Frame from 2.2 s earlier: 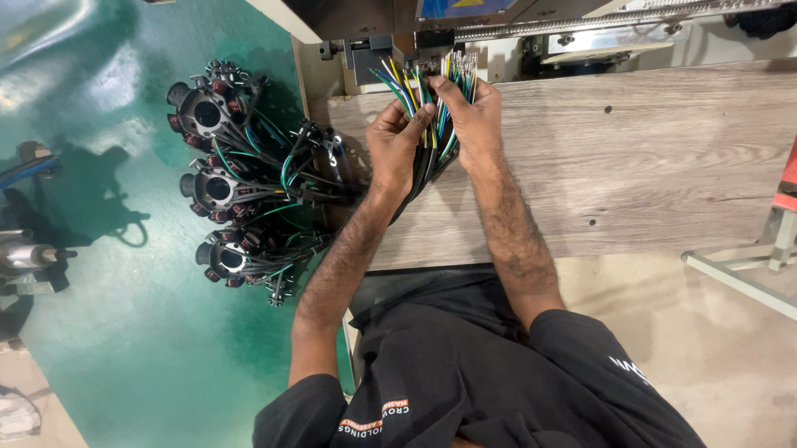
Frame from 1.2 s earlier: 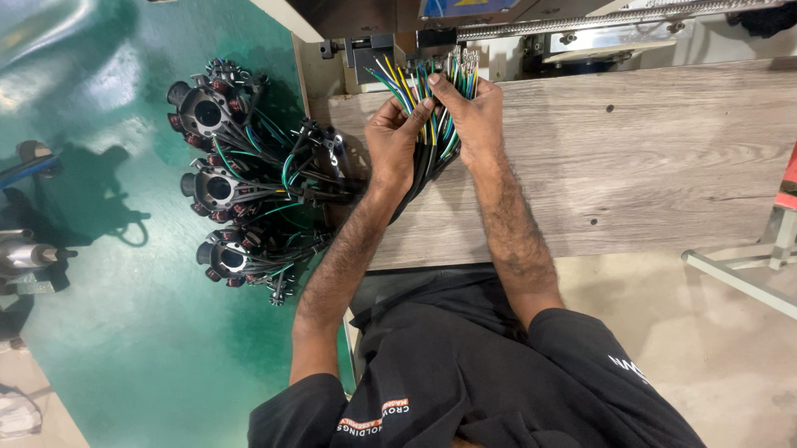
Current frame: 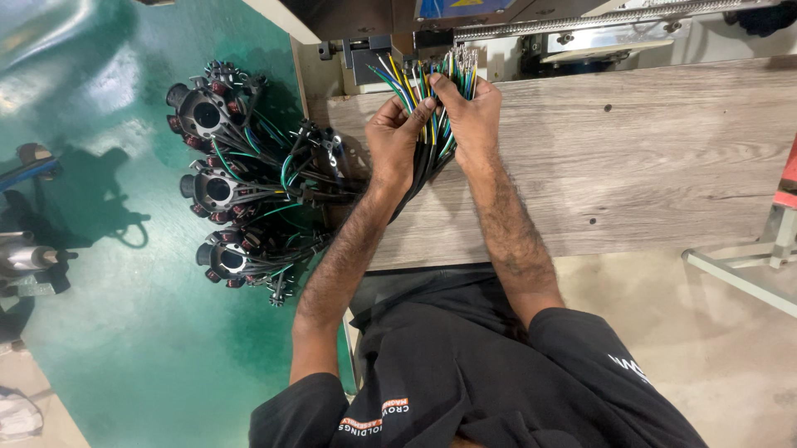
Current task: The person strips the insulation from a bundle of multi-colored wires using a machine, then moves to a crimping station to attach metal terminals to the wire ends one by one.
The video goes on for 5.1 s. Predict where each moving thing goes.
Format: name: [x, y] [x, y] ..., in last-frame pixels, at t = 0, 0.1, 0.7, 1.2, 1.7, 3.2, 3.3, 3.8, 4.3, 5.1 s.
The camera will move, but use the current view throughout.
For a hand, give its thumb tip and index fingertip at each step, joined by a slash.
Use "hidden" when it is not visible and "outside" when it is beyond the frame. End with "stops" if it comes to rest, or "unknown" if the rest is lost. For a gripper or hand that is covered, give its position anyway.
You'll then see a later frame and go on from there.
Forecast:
right hand: [436, 77]/[437, 80] [434, 76]/[437, 81] [435, 79]/[433, 80] [438, 81]/[434, 82] [434, 79]/[436, 85] [437, 79]/[436, 80] [438, 78]/[437, 79] [436, 79]/[435, 79] [425, 88]/[431, 87] [428, 98]/[432, 91]

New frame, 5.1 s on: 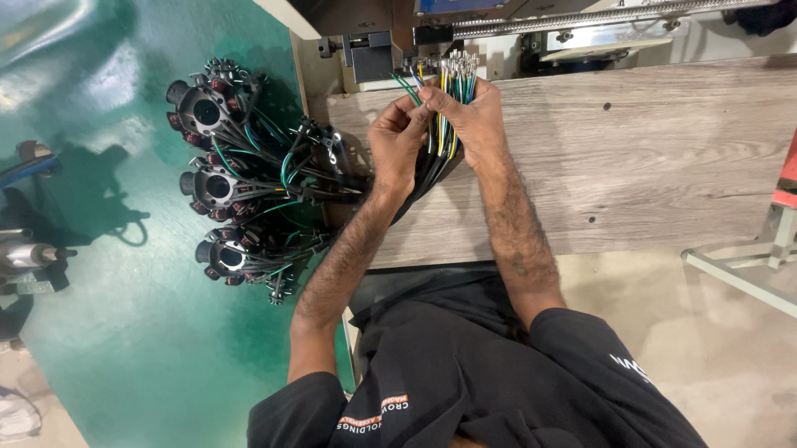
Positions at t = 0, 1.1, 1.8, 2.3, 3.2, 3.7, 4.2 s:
left hand: [428, 105]/[429, 98] [428, 100]/[426, 90] [433, 99]/[429, 92] [435, 98]/[431, 91] [435, 103]/[432, 90] [439, 102]/[437, 86] [437, 92]/[440, 80]
right hand: [427, 95]/[432, 88] [435, 79]/[433, 79] [438, 74]/[435, 78] [431, 76]/[428, 76] [433, 74]/[432, 76] [422, 81]/[427, 81] [426, 68]/[424, 67]

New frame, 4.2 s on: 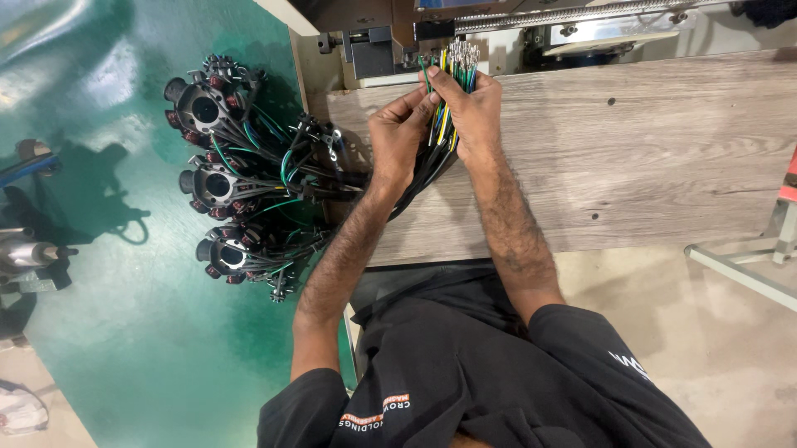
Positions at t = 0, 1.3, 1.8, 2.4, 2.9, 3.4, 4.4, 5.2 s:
bundle of stator coils with multi-colored wires: [323, 182] [328, 179] [337, 175] [349, 187] [350, 175] [370, 171] [131, 277] [322, 402]
left hand: [438, 86]/[442, 74] [444, 114]/[433, 94] [474, 166]/[460, 133] outside [474, 189]/[435, 129] [475, 163]/[445, 102] [77, 245]/[149, 237] [309, 372]/[363, 381]
right hand: [427, 61]/[426, 60] [438, 51]/[431, 52] [453, 44]/[442, 57] [471, 53]/[457, 61] [475, 63]/[462, 55] [455, 48]/[455, 54] [461, 184]/[456, 194] [597, 225]/[574, 235]

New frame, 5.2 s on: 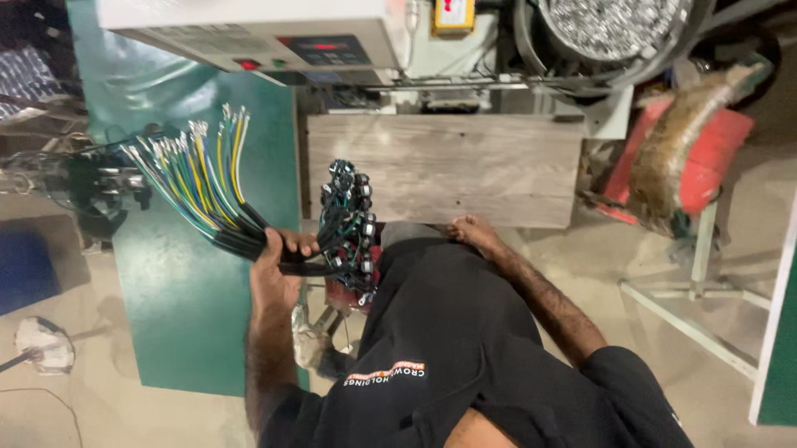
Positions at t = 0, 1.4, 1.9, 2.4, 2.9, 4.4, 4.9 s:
bundle of stator coils with multi-colored wires: [268, 249] [755, 196] outside outside outside outside outside
left hand: [264, 232]/[290, 248] [767, 200]/[738, 213] outside outside outside outside outside
right hand: [439, 206]/[434, 214] outside outside outside outside outside outside

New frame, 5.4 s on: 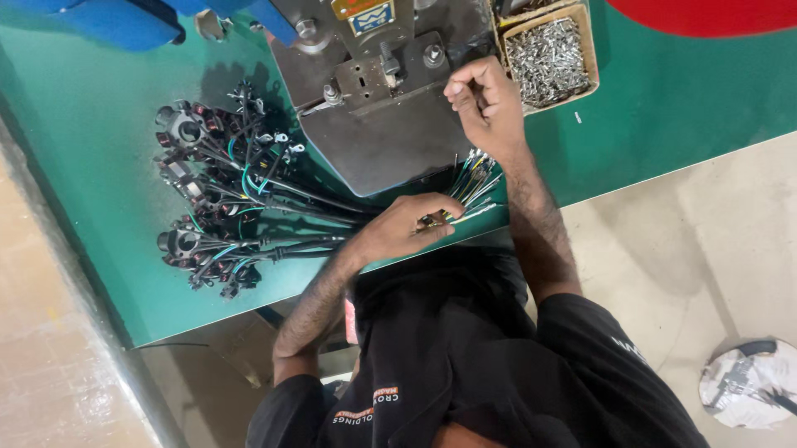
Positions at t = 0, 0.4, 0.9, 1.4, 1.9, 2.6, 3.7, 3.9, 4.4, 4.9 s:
bundle of stator coils with multi-colored wires: [305, 212] [304, 207] [306, 207] [307, 208] [305, 208] [283, 209] [294, 195] [295, 195] [287, 196] [308, 199]
small metal terminal: [447, 91] [445, 91] [445, 90] [445, 89] [445, 84] [421, 80] [395, 67] hidden hidden hidden
left hand: [450, 229]/[458, 211] [439, 228]/[449, 217] [443, 222]/[450, 204] [425, 204]/[431, 199] [403, 267]/[407, 264] [327, 90]/[329, 86] [368, 73]/[365, 57] [366, 70]/[363, 58] [279, 59]/[225, 48] [451, 207]/[439, 199]
right hand: [445, 73]/[452, 69] [445, 78]/[451, 75] [444, 76]/[451, 73] [446, 77]/[451, 74] [446, 74]/[450, 70] [432, 77]/[427, 67] [411, 55]/[402, 54] [411, 55]/[403, 49] [558, 56]/[559, 40] [565, 42]/[565, 25]

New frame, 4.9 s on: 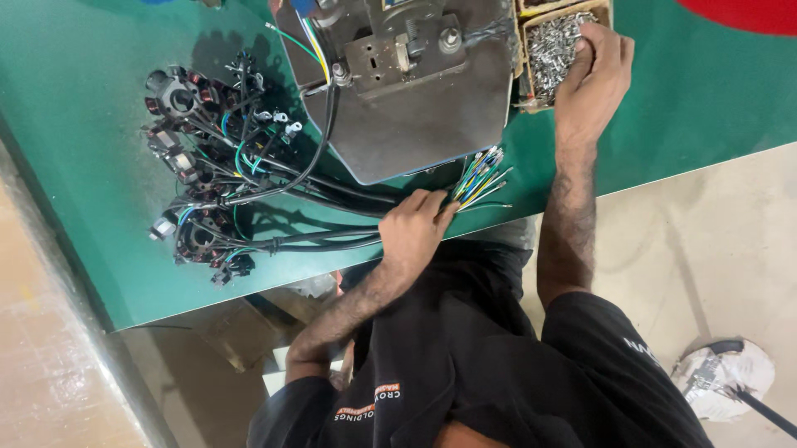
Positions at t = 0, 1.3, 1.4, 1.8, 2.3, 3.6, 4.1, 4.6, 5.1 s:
small metal terminal: hidden [430, 68] [418, 62] [411, 66] [415, 105] [417, 65] hidden hidden hidden
small metal terminal: hidden hidden hidden [385, 63] [408, 83] [408, 83] [405, 100] hidden hidden
left hand: [454, 206]/[442, 197] [369, 68]/[361, 58] [372, 64]/[364, 54] [380, 75]/[379, 63] [394, 94]/[393, 78] [378, 66]/[370, 54] [308, 33]/[263, 13] [408, 222]/[413, 204] [423, 228]/[426, 216]
right hand: [585, 41]/[587, 24] [453, 72]/[451, 58] [432, 64]/[431, 54] [425, 68]/[423, 58] [425, 105]/[423, 95] [428, 47]/[418, 45] [433, 103]/[429, 92] [467, 91]/[464, 79] [468, 91]/[463, 81]

